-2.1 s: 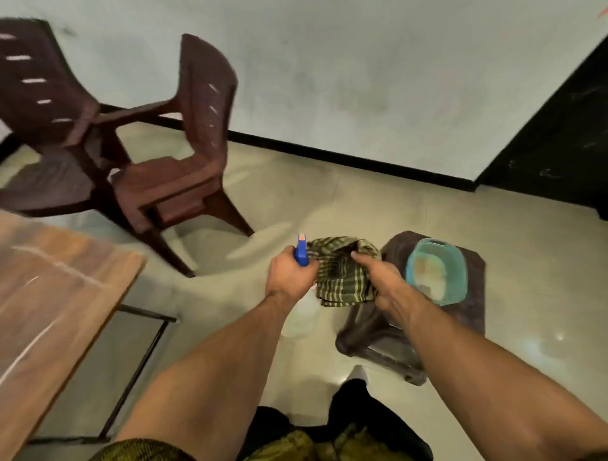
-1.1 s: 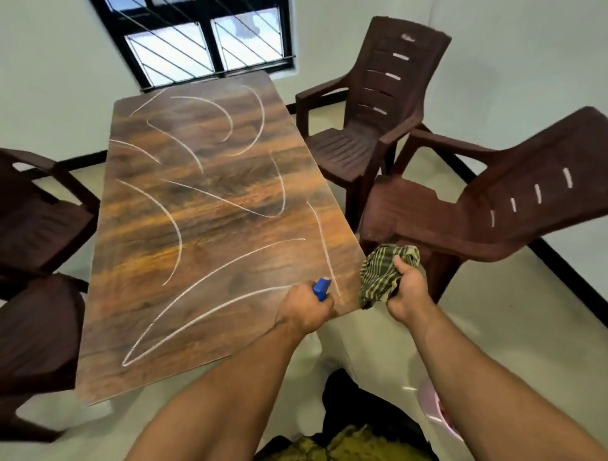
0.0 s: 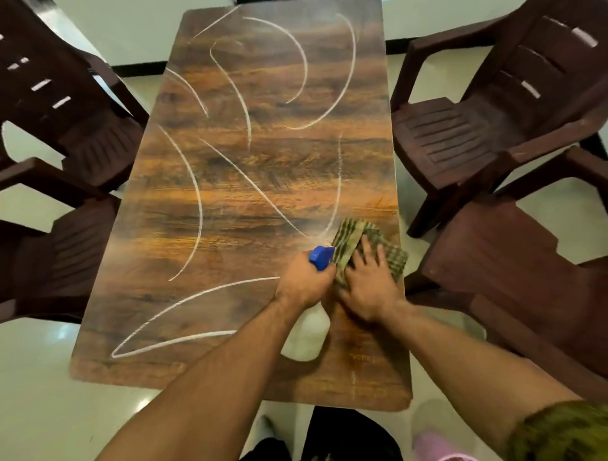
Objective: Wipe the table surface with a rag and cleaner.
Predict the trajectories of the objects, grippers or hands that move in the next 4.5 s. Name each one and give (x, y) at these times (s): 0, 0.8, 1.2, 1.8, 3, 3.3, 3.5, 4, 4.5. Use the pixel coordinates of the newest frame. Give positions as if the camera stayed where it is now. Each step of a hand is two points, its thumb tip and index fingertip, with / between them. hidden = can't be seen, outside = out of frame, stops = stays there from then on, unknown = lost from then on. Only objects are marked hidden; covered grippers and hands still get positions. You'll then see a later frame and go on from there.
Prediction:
white spray bottle with blue nozzle: (320, 259) (296, 335) (227, 386) (232, 329) (159, 313) (123, 360) (88, 362) (74, 327) (61, 315)
green checkered rag: (367, 250) (351, 372) (277, 377) (279, 337) (210, 354) (270, 357) (150, 352) (217, 304) (140, 346)
left hand: (331, 267)/(324, 273) (305, 343)/(291, 353) (237, 395)/(224, 405) (241, 335)/(221, 346) (169, 320)/(151, 330) (135, 365)/(104, 375) (98, 367)/(75, 381) (83, 330)/(60, 342) (67, 318)/(50, 326)
right hand: (334, 285)/(341, 260) (334, 393)/(331, 349) (244, 393)/(265, 352) (251, 341)/(264, 305) (189, 378)/(186, 339) (245, 349)/(282, 347) (123, 362)/(148, 329) (192, 299)/(229, 293) (124, 360)/(150, 325)

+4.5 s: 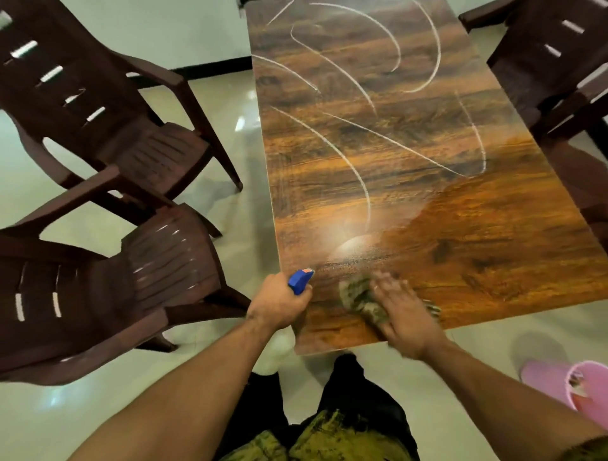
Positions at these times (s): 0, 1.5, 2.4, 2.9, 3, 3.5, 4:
white spray bottle with blue nozzle: (299, 282) (298, 205) (364, 158) (416, 150) (426, 144) (474, 111) (487, 82)
green checkered rag: (375, 298) (364, 247) (375, 233) (432, 212) (413, 199) (461, 157) (512, 131)
left hand: (308, 283)/(292, 296) (300, 215)/(288, 212) (362, 166)/(360, 160) (414, 157)/(408, 150) (426, 151)/(418, 146) (474, 119)/(462, 111) (487, 89)/(477, 87)
right hand: (370, 314)/(371, 280) (341, 233)/(372, 228) (364, 216)/(391, 225) (423, 190)/(455, 201) (396, 177)/(425, 171) (437, 138)/(461, 125) (502, 113)/(533, 109)

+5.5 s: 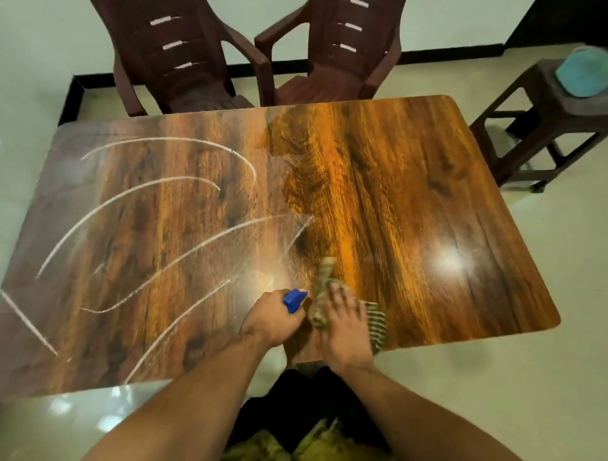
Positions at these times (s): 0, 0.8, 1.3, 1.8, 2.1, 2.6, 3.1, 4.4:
white spray bottle with blue nozzle: (294, 301) (252, 332) (241, 313) (181, 308) (177, 324) (191, 307) (219, 238) (223, 118)
green checkered rag: (346, 309) (300, 339) (328, 281) (299, 303) (291, 309) (265, 318) (298, 237) (282, 117)
left hand: (300, 307)/(294, 312) (261, 336)/(255, 350) (249, 320)/(241, 325) (198, 307)/(181, 317) (190, 323)/(175, 333) (205, 306)/(191, 318) (234, 238)/(223, 248) (235, 118)/(231, 128)
right hand: (321, 323)/(326, 290) (270, 375)/(247, 344) (304, 283)/(322, 258) (277, 305)/(296, 281) (270, 312)/(289, 288) (244, 336)/(238, 301) (287, 245)/(299, 218) (262, 113)/(268, 95)

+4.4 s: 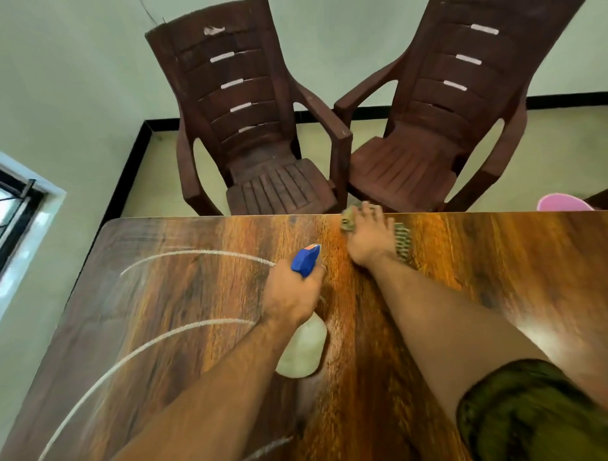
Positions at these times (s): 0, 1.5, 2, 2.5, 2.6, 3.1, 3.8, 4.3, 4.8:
white spray bottle with blue nozzle: (304, 262) outside outside outside outside outside outside (169, 419) (175, 323)
green checkered rag: (376, 235) outside outside outside outside outside outside (242, 424) (255, 330)
left hand: (322, 265)/(314, 277) outside outside outside outside outside outside (184, 425)/(164, 438) (191, 329)/(177, 344)
right hand: (350, 229)/(359, 202) outside outside outside outside outside outside (188, 458)/(196, 408) (226, 352)/(215, 323)

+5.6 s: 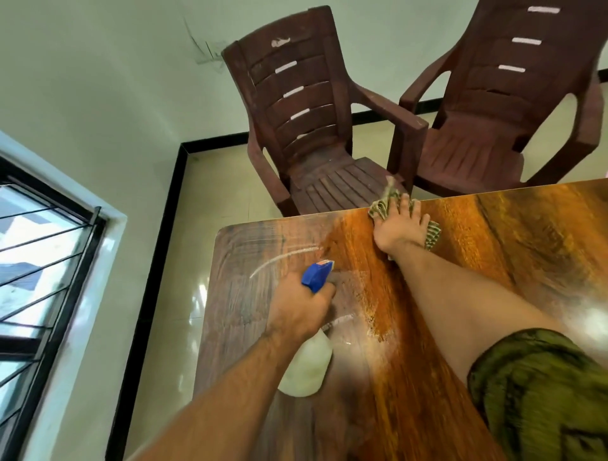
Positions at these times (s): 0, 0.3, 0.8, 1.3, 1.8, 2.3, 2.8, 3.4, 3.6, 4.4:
white spray bottle with blue nozzle: (315, 278) (308, 306) outside outside outside outside outside outside (202, 427) (192, 319)
green checkered rag: (403, 217) (318, 268) outside outside outside outside outside outside (263, 443) (221, 380)
left hand: (332, 277)/(326, 287) (322, 310)/(314, 314) outside outside outside outside outside outside (186, 459)/(215, 440) (180, 330)/(193, 326)
right hand: (378, 215)/(395, 198) (313, 288)/(301, 262) outside/(344, 437) outside outside outside outside outside outside/(267, 417) (186, 389)/(241, 367)

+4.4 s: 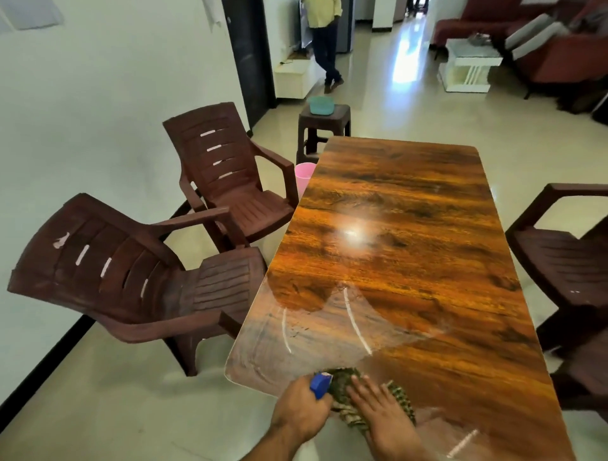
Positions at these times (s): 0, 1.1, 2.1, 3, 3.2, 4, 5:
white spray bottle with blue nozzle: (320, 385) (272, 365) (287, 318) (222, 344) (218, 355) (274, 400) outside
green checkered rag: (366, 398) (311, 376) (315, 312) (248, 323) (264, 366) (353, 392) outside
left hand: (328, 392)/(324, 392) (276, 374)/(273, 381) (292, 327)/(289, 330) (230, 347)/(228, 359) (225, 362)/(224, 372) (279, 417)/(269, 422) outside
right hand: (366, 440)/(359, 378) (299, 389)/(306, 351) (323, 322)/(312, 298) (234, 340)/(228, 314) (252, 387)/(236, 367) (360, 423)/(362, 379) outside

